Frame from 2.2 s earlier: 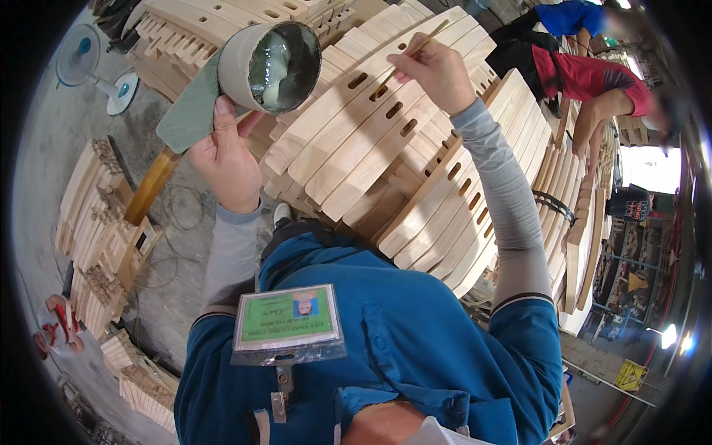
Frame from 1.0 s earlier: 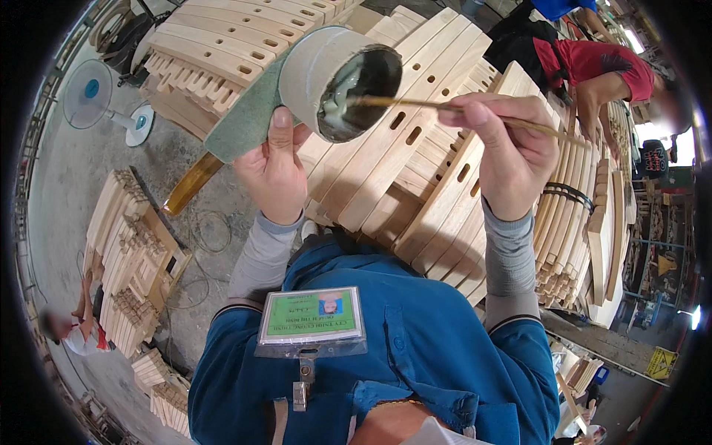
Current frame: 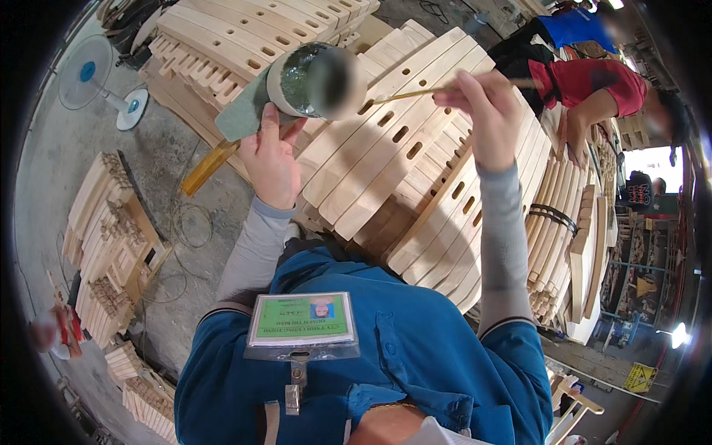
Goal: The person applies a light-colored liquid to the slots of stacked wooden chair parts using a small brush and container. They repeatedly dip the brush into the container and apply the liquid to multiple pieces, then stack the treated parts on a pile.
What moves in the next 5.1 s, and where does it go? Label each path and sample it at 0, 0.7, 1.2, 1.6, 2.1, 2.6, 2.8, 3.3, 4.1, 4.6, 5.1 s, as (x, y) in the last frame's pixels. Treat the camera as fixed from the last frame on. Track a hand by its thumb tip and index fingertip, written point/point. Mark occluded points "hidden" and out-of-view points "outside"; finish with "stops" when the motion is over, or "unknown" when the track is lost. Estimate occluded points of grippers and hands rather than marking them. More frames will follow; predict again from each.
round glue cup with green pad and yellow handle: (308, 82) (310, 96) (313, 93) (377, 90) (387, 59) (400, 58) (418, 60) (419, 64) (325, 87) (322, 95) (320, 96)
thin wooden brush: (451, 89) (399, 72) (428, 68) (502, 146) (452, 199) (510, 202) (512, 195) (513, 195) (493, 95) (474, 78) (478, 78)
left hand: (270, 108)/(278, 97) (272, 122)/(279, 115) (274, 117)/(282, 107) (315, 96)/(322, 74) (308, 80)/(337, 117) (319, 76)/(336, 100) (340, 91)/(352, 107) (333, 78)/(339, 68) (283, 104)/(294, 93) (285, 112)/(292, 98) (281, 114)/(292, 104)
right hand: (463, 82)/(462, 88) (384, 77)/(386, 78) (427, 65)/(425, 65) (477, 124)/(491, 126) (455, 222)/(476, 224) (516, 206)/(530, 206) (511, 201)/(526, 197) (503, 204)/(524, 203) (500, 77)/(504, 87) (468, 76)/(474, 80) (482, 63)/(485, 71)

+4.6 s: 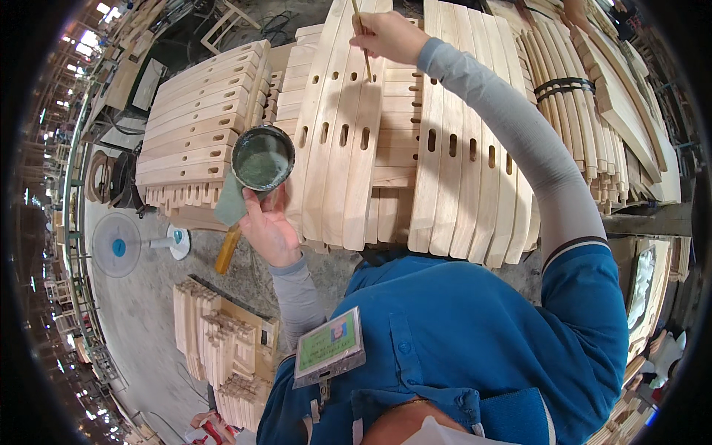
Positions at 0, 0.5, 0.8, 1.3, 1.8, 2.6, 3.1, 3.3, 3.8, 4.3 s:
round glue cup with green pad and yellow handle: (263, 159) (260, 162) (260, 162) (249, 164) (236, 145) (239, 131) (211, 122) (217, 121) (230, 141) (272, 155)
thin wooden brush: (362, 36) (365, 32) (356, 37) (347, 41) (365, 31) (360, 92) (330, 197) (336, 161) (355, 32) (334, 34)
left hand: (245, 194)/(246, 177) (243, 197)/(249, 182) (243, 197)/(246, 180) (235, 201)/(235, 184) (215, 189)/(209, 171) (209, 185)/(216, 175) (200, 186)/(189, 179) (204, 188)/(188, 184) (217, 183)/(225, 166) (254, 190)/(254, 176)
right hand: (354, 40)/(364, 37) (353, 18)/(365, 21) (345, 26)/(351, 27) (340, 35)/(344, 31) (366, 19)/(369, 16) (350, 105)/(354, 93) (350, 206)/(353, 196) (357, 175)/(364, 161) (371, 14)/(379, 19) (321, 40)/(332, 37)

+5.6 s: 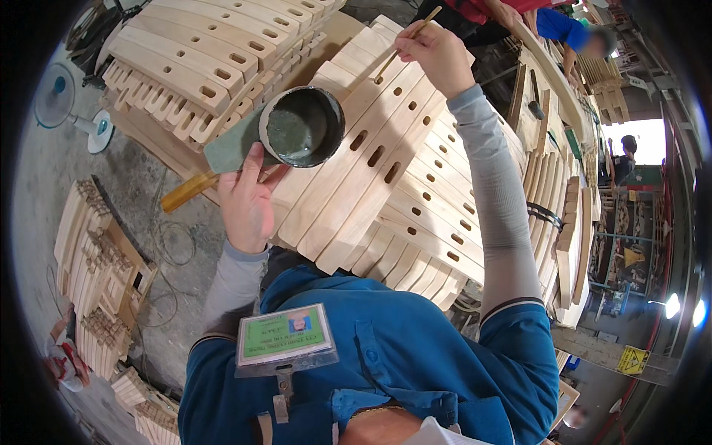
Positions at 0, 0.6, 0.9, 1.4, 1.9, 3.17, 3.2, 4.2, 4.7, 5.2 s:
round glue cup with green pad and yellow handle: (300, 128) (297, 121) (294, 124) (288, 127) (282, 113) (329, 95) (331, 92) (489, 202) (271, 183) (167, 110)
thin wooden brush: (408, 42) (413, 40) (449, 44) (433, 53) (472, 77) (423, 206) (420, 204) (485, 266) (515, 253) (377, 192)
bunch of four curved slotted wooden slats: (372, 139) (372, 139) (372, 139) (372, 139) (372, 139) (374, 126) (374, 125) (459, 200) (465, 195) (475, 202)
left hand: (253, 147)/(258, 130) (252, 146)/(256, 128) (250, 149)/(254, 130) (244, 151)/(246, 131) (235, 143)/(239, 122) (295, 83)/(315, 68) (297, 80)/(318, 66) (460, 187)/(465, 182) (241, 215)/(250, 189) (143, 135)/(155, 110)
right hand: (401, 42)/(404, 43) (408, 39)/(409, 38) (439, 35)/(440, 40) (421, 45)/(427, 49) (485, 77)/(484, 75) (390, 200)/(443, 185) (385, 197)/(440, 184) (481, 253)/(507, 243) (509, 233)/(514, 217) (349, 195)/(351, 167)

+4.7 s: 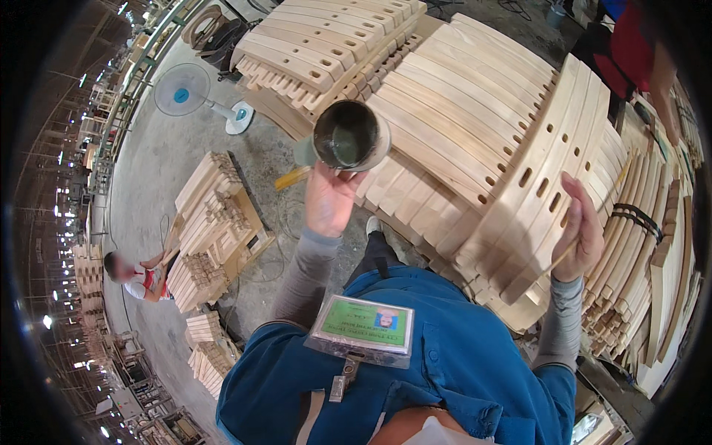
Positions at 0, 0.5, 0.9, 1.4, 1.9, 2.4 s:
round glue cup with green pad and yellow handle: (350, 136) (281, 85) (387, 98) (346, 158) (313, 178) (292, 95)
thin wooden brush: (583, 228) (418, 133) (427, 243) (413, 308) (317, 214) hidden
bunch of four curved slotted wooden slats: (541, 172) (554, 183) stops
left hand: (323, 154)/(335, 139) (263, 98)/(273, 85) (347, 74)/(361, 73) (307, 143)/(339, 131) (276, 166)/(300, 149) (257, 107)/(274, 90)
right hand: (574, 201)/(577, 180) (397, 136)/(397, 113) (419, 267)/(454, 224) (413, 293)/(429, 277) (504, 281)/(515, 276) (568, 285)/(568, 281)

